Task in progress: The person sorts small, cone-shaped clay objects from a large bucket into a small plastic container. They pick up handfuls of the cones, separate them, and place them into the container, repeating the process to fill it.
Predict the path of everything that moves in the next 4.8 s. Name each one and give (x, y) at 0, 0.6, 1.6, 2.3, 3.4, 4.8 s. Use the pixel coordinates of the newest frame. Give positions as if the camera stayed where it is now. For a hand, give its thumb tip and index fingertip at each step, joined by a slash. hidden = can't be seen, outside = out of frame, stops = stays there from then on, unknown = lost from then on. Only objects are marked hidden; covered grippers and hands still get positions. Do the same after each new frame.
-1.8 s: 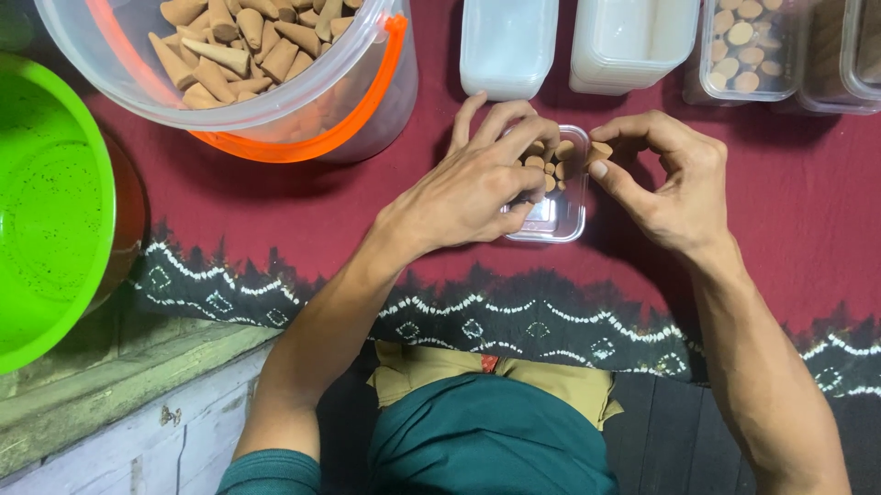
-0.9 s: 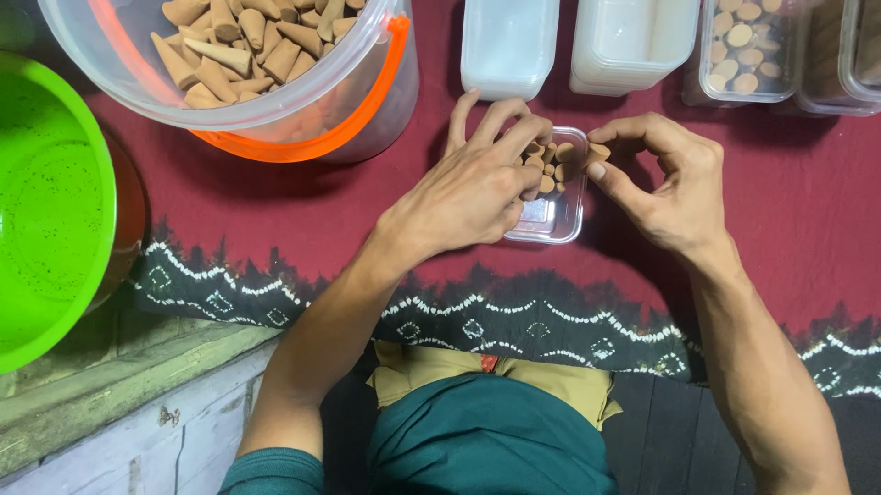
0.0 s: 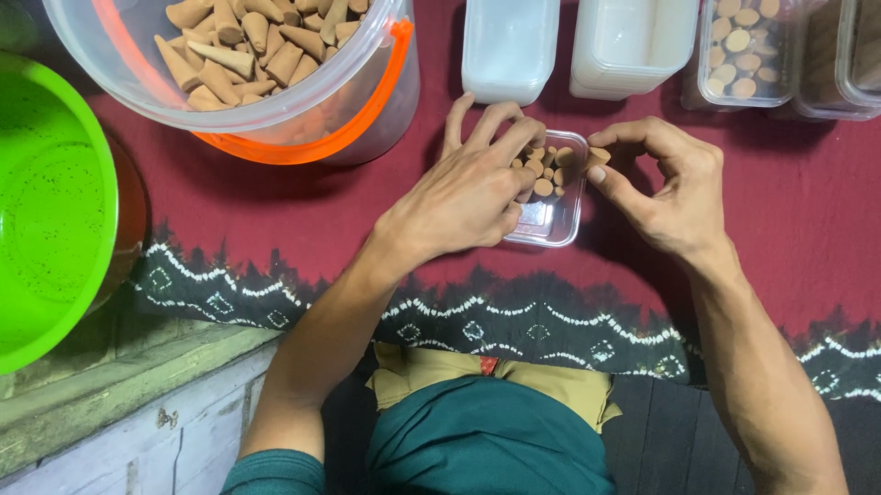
small brown clay cone: (596, 158) (597, 160) (551, 198) (534, 209) (529, 210) hidden
left hand: (511, 207)/(517, 195) (503, 202)/(524, 175) (511, 149)/(514, 132) (508, 162)/(510, 146) (508, 164)/(509, 154) (518, 173)/(511, 168)
right hand: (589, 164)/(595, 144) (589, 165)/(596, 145) (551, 208)/(551, 186) (544, 225)/(543, 200) (535, 222)/(537, 195) (565, 182)/(563, 177)

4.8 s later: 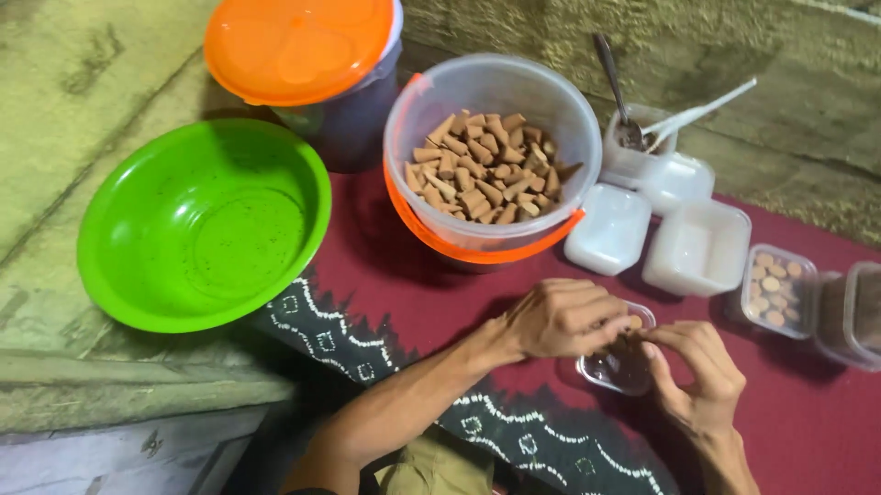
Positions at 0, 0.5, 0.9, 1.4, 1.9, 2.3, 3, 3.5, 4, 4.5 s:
small brown clay cone: hidden hidden hidden hidden hidden hidden hidden (658, 242) (703, 359) (683, 352)
small brown clay cone: hidden hidden hidden hidden hidden hidden hidden hidden (611, 301) (612, 354)
left hand: (629, 324)/(622, 319) (461, 128)/(463, 132) (455, 166)/(464, 145) (455, 175)/(464, 136) (449, 168)/(456, 159) (447, 161)/(454, 157) (449, 167)/(460, 152) (572, 267)/(596, 257) (612, 302)/(623, 302) (617, 365)/(611, 338)
right hand: (649, 343)/(647, 338) (533, 163)/(532, 155) (488, 163)/(492, 151) (494, 166)/(493, 152) (491, 167)/(485, 145) (489, 158)/(503, 143) (481, 134)/(496, 114) (654, 247)/(664, 222) (708, 352)/(707, 342) (686, 347)/(687, 341)

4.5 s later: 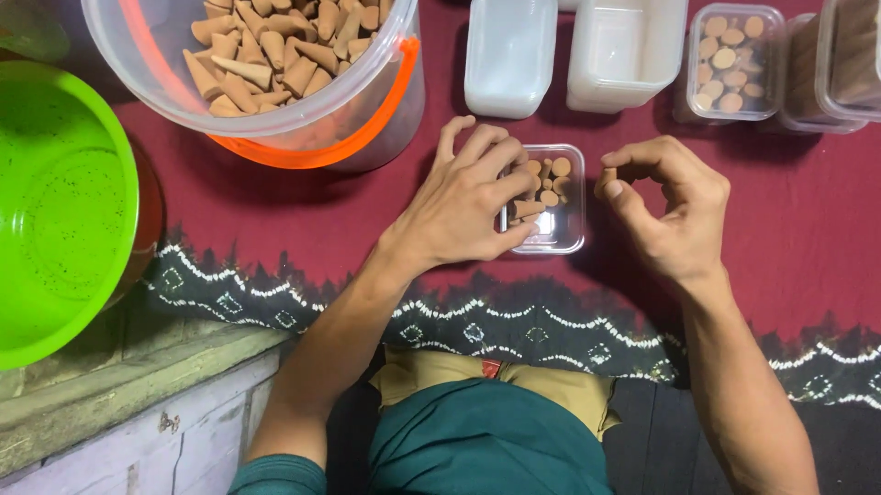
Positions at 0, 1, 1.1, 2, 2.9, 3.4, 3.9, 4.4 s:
small brown clay cone: (606, 180) (576, 199) (583, 200) (581, 193) (580, 193) (573, 201) (566, 213) (560, 216)
small brown clay cone: (527, 209) (540, 203) (541, 205) (543, 223) (545, 220) (545, 220) (534, 216) (523, 212)
left hand: (536, 220)/(523, 191) (544, 209)/(554, 191) (545, 214)/(555, 194) (542, 215)/(549, 211) (543, 217)/(549, 210) (543, 217)/(547, 209) (538, 211)/(540, 207) (529, 181)/(530, 179)
right hand: (607, 173)/(609, 164) (591, 204)/(579, 197) (586, 200)/(586, 189) (594, 193)/(590, 191) (588, 194)/(596, 184) (580, 202)/(582, 191) (562, 215)/(566, 200) (556, 219)/(559, 205)

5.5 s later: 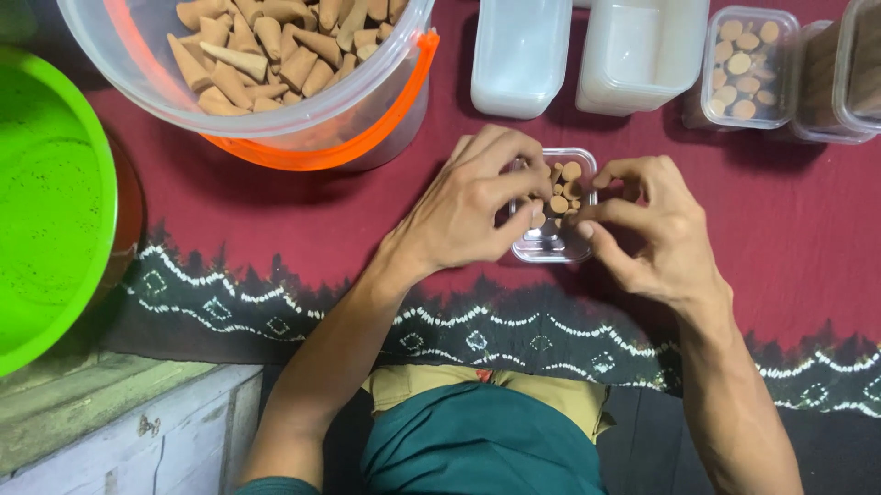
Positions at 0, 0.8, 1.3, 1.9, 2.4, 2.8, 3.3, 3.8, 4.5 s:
left hand: (535, 200)/(540, 194) (525, 227)/(527, 225) (529, 231)/(532, 224) (531, 181)/(536, 172) (532, 177)/(533, 175) (531, 177)/(535, 174) outside (280, 29)/outside outside
right hand: (583, 224)/(585, 222) (574, 230)/(567, 223) (578, 234)/(567, 223) (588, 214)/(578, 197) (590, 216)/(580, 206) (601, 215)/(592, 205) (502, 108)/(493, 98) outside outside

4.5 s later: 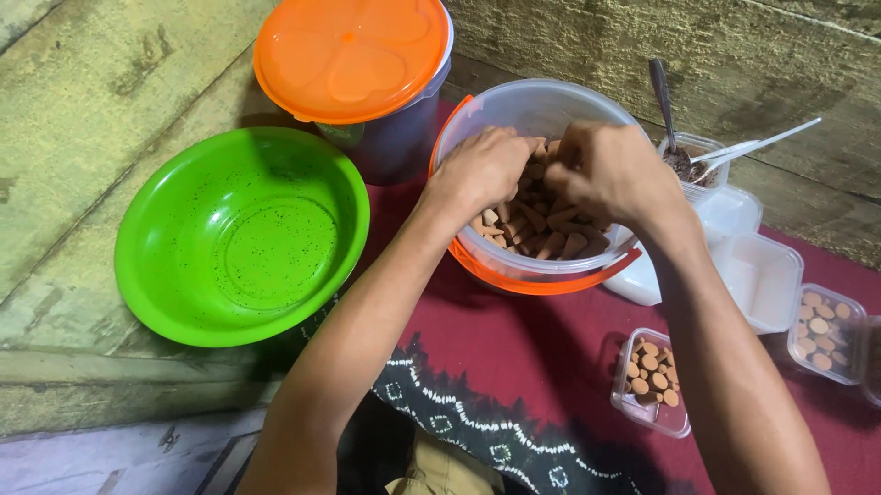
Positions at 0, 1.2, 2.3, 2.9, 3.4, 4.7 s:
small brown clay cone: hidden (590, 110) (746, 325) (698, 383) (710, 394) (706, 395)
small brown clay cone: hidden hidden (659, 333) (675, 368) (670, 382) (668, 371)
left hand: (505, 180)/(518, 164) (554, 160)/(545, 159) (645, 340)/(671, 315) (663, 366)/(692, 356) (674, 380)/(684, 377) (672, 369)/(678, 363)
right hand: (555, 171)/(565, 166) (590, 109)/(600, 124) (747, 322)/(756, 322) (700, 389)/(720, 373) (715, 393)/(710, 382) (711, 395)/(708, 383)

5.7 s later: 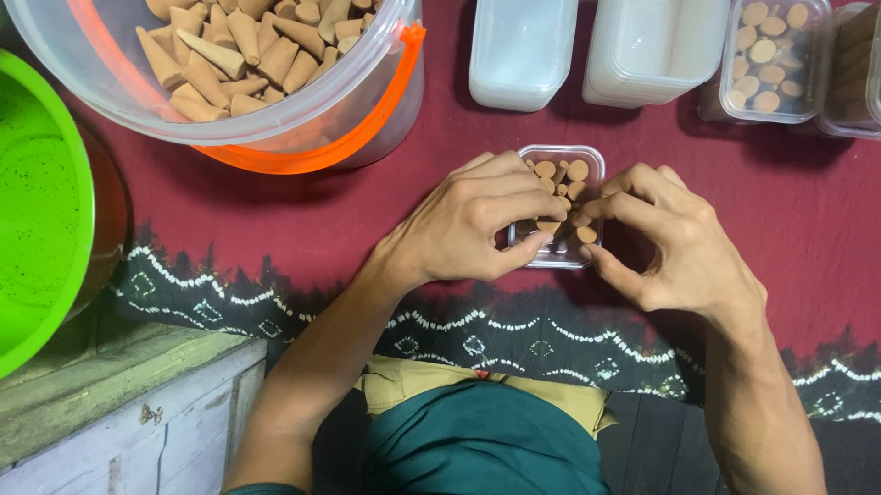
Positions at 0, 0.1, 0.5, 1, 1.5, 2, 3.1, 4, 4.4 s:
small brown clay cone: (585, 234) (587, 234) (584, 235) (605, 226) (598, 236) (578, 240) (574, 243) hidden hidden
right hand: (585, 247)/(582, 221) (585, 247)/(583, 221) (585, 247)/(583, 223) (607, 231)/(607, 218) (594, 238)/(601, 232) (588, 250)/(587, 238) (579, 250)/(575, 234) stops

